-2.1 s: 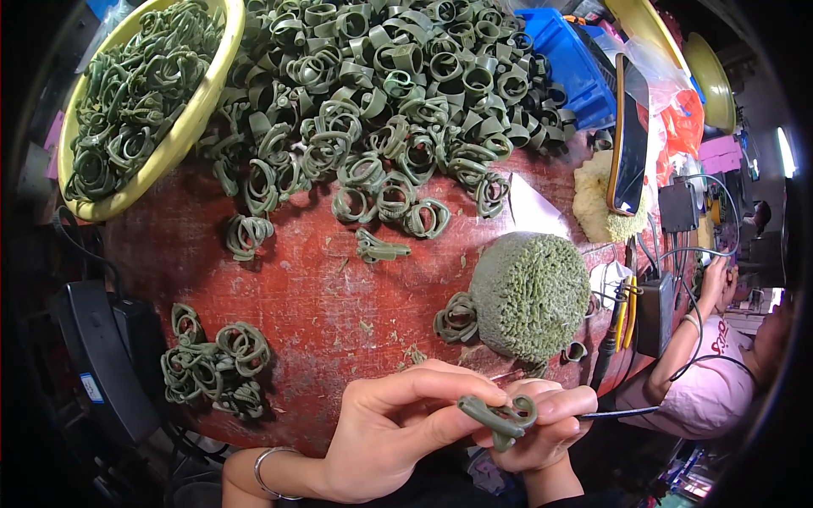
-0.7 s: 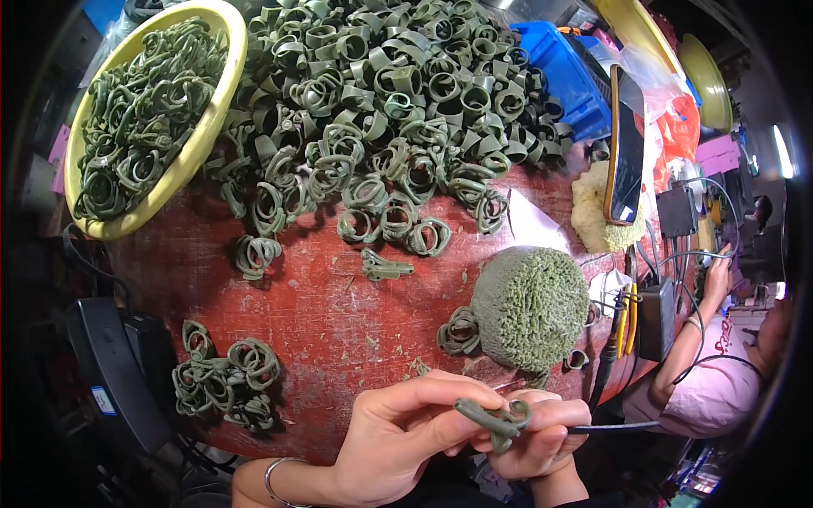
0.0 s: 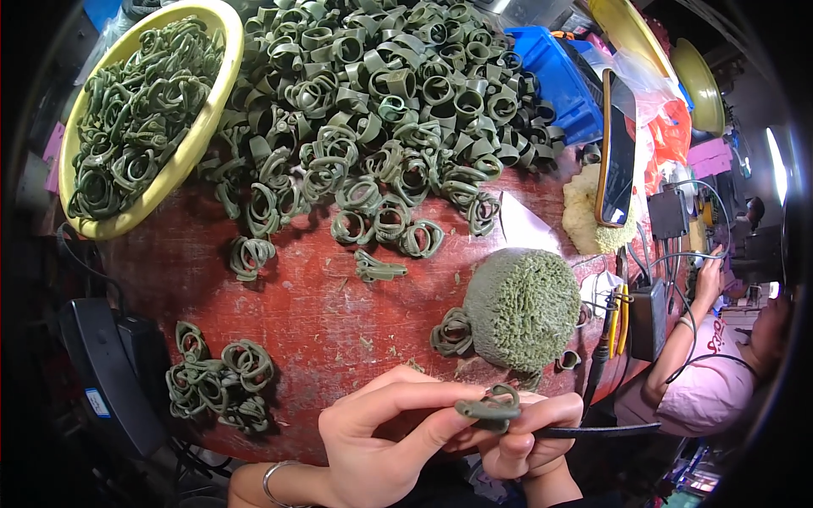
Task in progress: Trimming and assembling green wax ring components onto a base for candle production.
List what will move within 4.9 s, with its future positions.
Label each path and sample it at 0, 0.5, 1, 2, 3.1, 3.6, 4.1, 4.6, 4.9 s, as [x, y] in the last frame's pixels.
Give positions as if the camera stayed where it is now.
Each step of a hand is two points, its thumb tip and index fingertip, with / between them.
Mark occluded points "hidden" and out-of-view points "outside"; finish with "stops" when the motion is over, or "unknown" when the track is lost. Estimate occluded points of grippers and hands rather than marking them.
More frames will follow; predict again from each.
green wax ring component: [490, 408] [489, 423] [497, 440] [508, 442] [516, 470] [514, 465] [516, 453] stops
long black carving knife: [565, 433] [633, 447] [628, 424] [635, 421] [599, 500] [603, 442] [602, 458] [597, 445] [599, 423]
left hand: [458, 410]/[471, 389] [451, 429]/[469, 405] [459, 430]/[471, 415] [478, 430]/[485, 414] [469, 471]/[485, 468] [486, 448]/[507, 461] [479, 443]/[489, 454] [484, 448]/[489, 441] [480, 444]/[488, 439]
right hand: [525, 445]/[532, 411] [634, 488]/[610, 437] [621, 460]/[567, 432] [623, 447]/[566, 432] outside/[564, 484] [602, 468]/[558, 446] [568, 465]/[565, 435] [592, 463]/[557, 433] [610, 444]/[560, 430]

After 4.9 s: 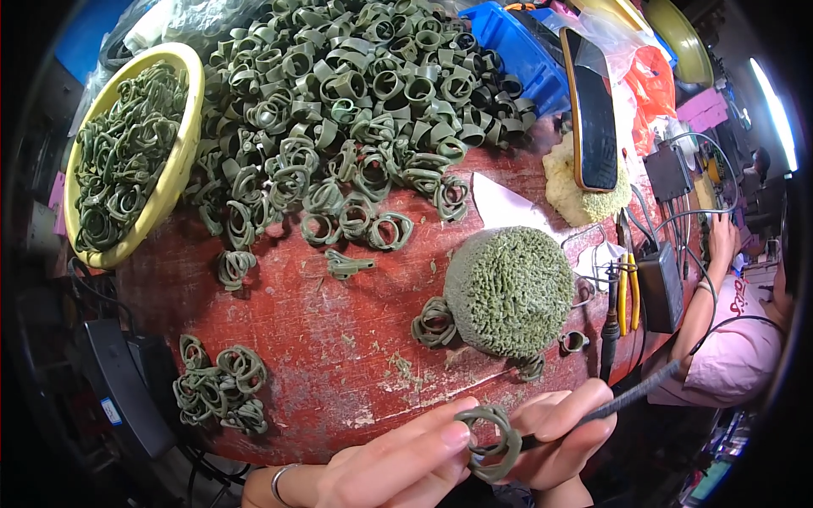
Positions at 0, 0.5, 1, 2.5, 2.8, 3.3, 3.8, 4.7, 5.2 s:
green wax ring component: [489, 443] [496, 441] [491, 439] [485, 421] [499, 420] [499, 416] [508, 431] [501, 454] [504, 451]
long black carving knife: [597, 413] [596, 413] [602, 403] [601, 445] [618, 432] [631, 431] [629, 433] [608, 433] [602, 480]
left hand: [459, 438]/[451, 433] [465, 436]/[475, 440] [452, 431]/[457, 437] [454, 432]/[462, 448] [471, 432]/[469, 451] [466, 427]/[469, 439] [463, 435]/[478, 438] [471, 446]/[486, 450] [468, 448]/[479, 448]
right hand: [609, 437]/[554, 422] [599, 436]/[549, 412] [615, 416]/[555, 411] [568, 454]/[543, 420] [591, 446]/[560, 416] [604, 442]/[562, 413] [612, 454]/[569, 418] [601, 465]/[561, 443] [524, 506]/[530, 471]

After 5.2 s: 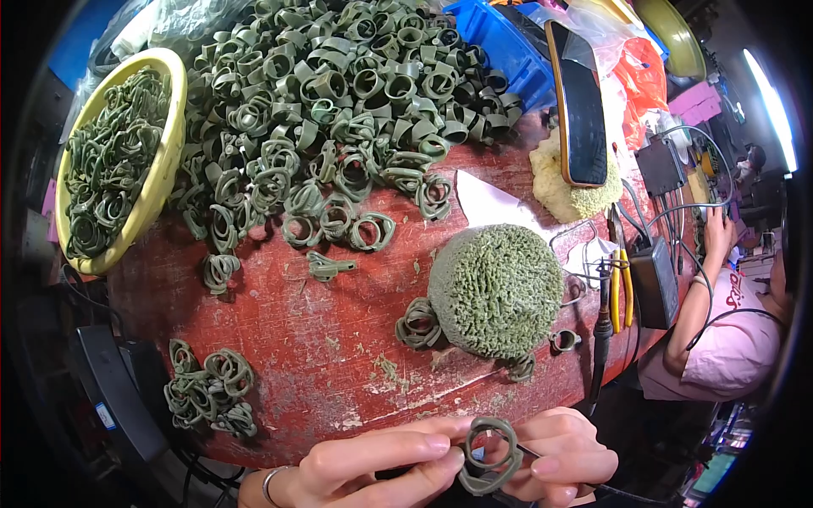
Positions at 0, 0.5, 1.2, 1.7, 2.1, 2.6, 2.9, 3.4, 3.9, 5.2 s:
green wax ring component: [489, 456] [480, 462] [495, 460] [476, 450] [448, 409] [461, 439] [449, 425] [445, 413] [453, 411] [446, 400]
long black carving knife: [592, 485] [590, 484] [614, 437] [599, 415] [573, 464] [580, 479] [573, 467] [585, 455] [587, 452] [571, 475]
left hand: [453, 452]/[461, 453] [445, 460]/[451, 461] [458, 457]/[445, 466] [433, 445]/[443, 445] [421, 423]/[404, 407] [430, 448]/[423, 434] [425, 443]/[413, 430] [432, 436]/[415, 430] [448, 433]/[418, 426] [434, 430]/[418, 415]
right hand: outside/[517, 476] [539, 485]/[515, 460] [601, 473]/[557, 440] [608, 443]/[541, 421] [481, 467]/[471, 445] [529, 496]/[505, 465] [553, 491]/[508, 455] [575, 470]/[536, 429] [568, 462]/[537, 427] [539, 492]/[503, 459]

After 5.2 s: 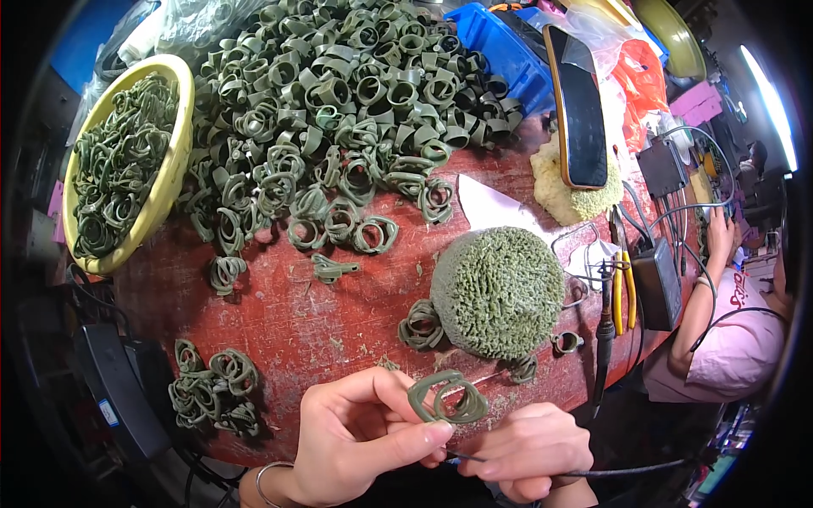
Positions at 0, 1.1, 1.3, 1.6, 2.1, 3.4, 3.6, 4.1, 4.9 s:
green wax ring component: [447, 399] [475, 440] [485, 444] [489, 433] [473, 423] [471, 430] [471, 427] [474, 415] [466, 414]
long black carving knife: [572, 474] [530, 435] [535, 438] [533, 431] [586, 427] [576, 417] [576, 419] [587, 438] [574, 468]
left hand: [436, 429]/[420, 414] [425, 433]/[430, 406] [448, 447]/[462, 410] [450, 433]/[450, 399] [439, 436]/[435, 405] stops
right hand: [540, 490]/[504, 458] [465, 458]/[495, 431] [471, 462]/[496, 427] [479, 442]/[498, 414] [561, 438]/[546, 398] [560, 434]/[528, 413] [562, 433]/[529, 412] [574, 454]/[546, 419] [554, 482]/[542, 440]

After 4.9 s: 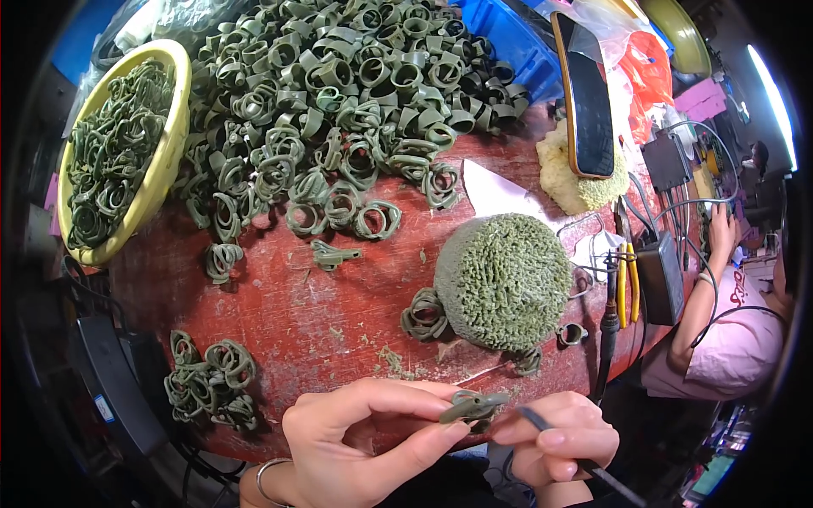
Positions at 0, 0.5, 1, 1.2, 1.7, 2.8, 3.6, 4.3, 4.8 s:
green wax ring component: [474, 408] [473, 403] [506, 450] [486, 421] [464, 396] [484, 414] [453, 432] [470, 426] [462, 437]
long black carving knife: [584, 464] [565, 470] [597, 391] [641, 413] [552, 472] [534, 430] [558, 480] [529, 433] [576, 475]
left hand: [450, 433]/[446, 403] [448, 424]/[449, 398] [481, 452]/[491, 434] [465, 433]/[471, 415] [450, 407]/[439, 390] [463, 425]/[443, 390] [448, 430]/[427, 402] [453, 422]/[449, 396] [452, 425]/[451, 404]
right hand: [564, 477]/[551, 434] [514, 486]/[525, 437] [513, 412]/[506, 402] [634, 395]/[581, 391] [492, 479]/[508, 431] [485, 433]/[504, 406] [490, 472]/[504, 447] [476, 418]/[475, 399] [513, 481]/[514, 439]

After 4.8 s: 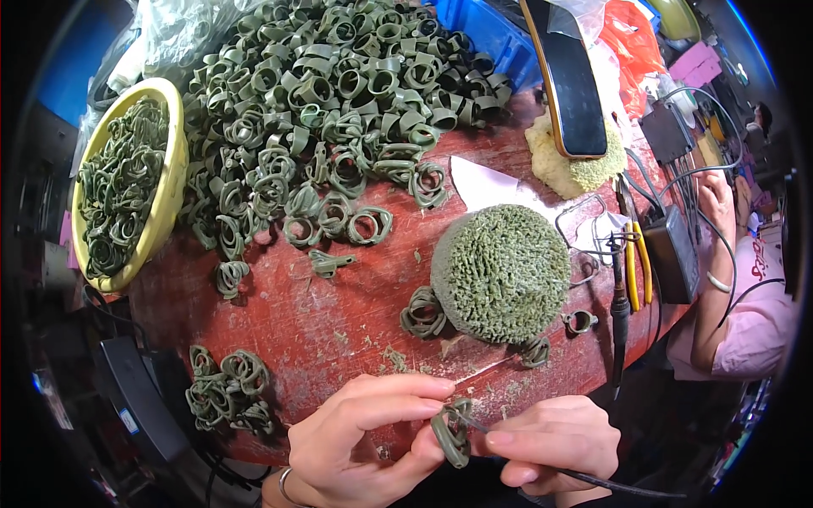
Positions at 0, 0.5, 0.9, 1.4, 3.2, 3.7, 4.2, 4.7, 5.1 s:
long black carving knife: [569, 472] [519, 467] [539, 473] [560, 480] [581, 400] [562, 362] [555, 347] [557, 348] [551, 339]
left hand: [445, 421]/[437, 399] [448, 425]/[438, 404] [454, 426]/[434, 397] [451, 419]/[437, 400] [438, 417]/[437, 392] [440, 418]/[449, 391] [454, 419]/[450, 404] [452, 408]/[450, 395] [447, 402]/[447, 393]
right hand: [503, 477]/[503, 434] [472, 467]/[491, 444] [477, 473]/[488, 442] [484, 460]/[484, 428] [526, 414]/[512, 399] [542, 380]/[509, 378] [545, 369]/[502, 378] [544, 366]/[502, 375] [537, 361]/[499, 373]

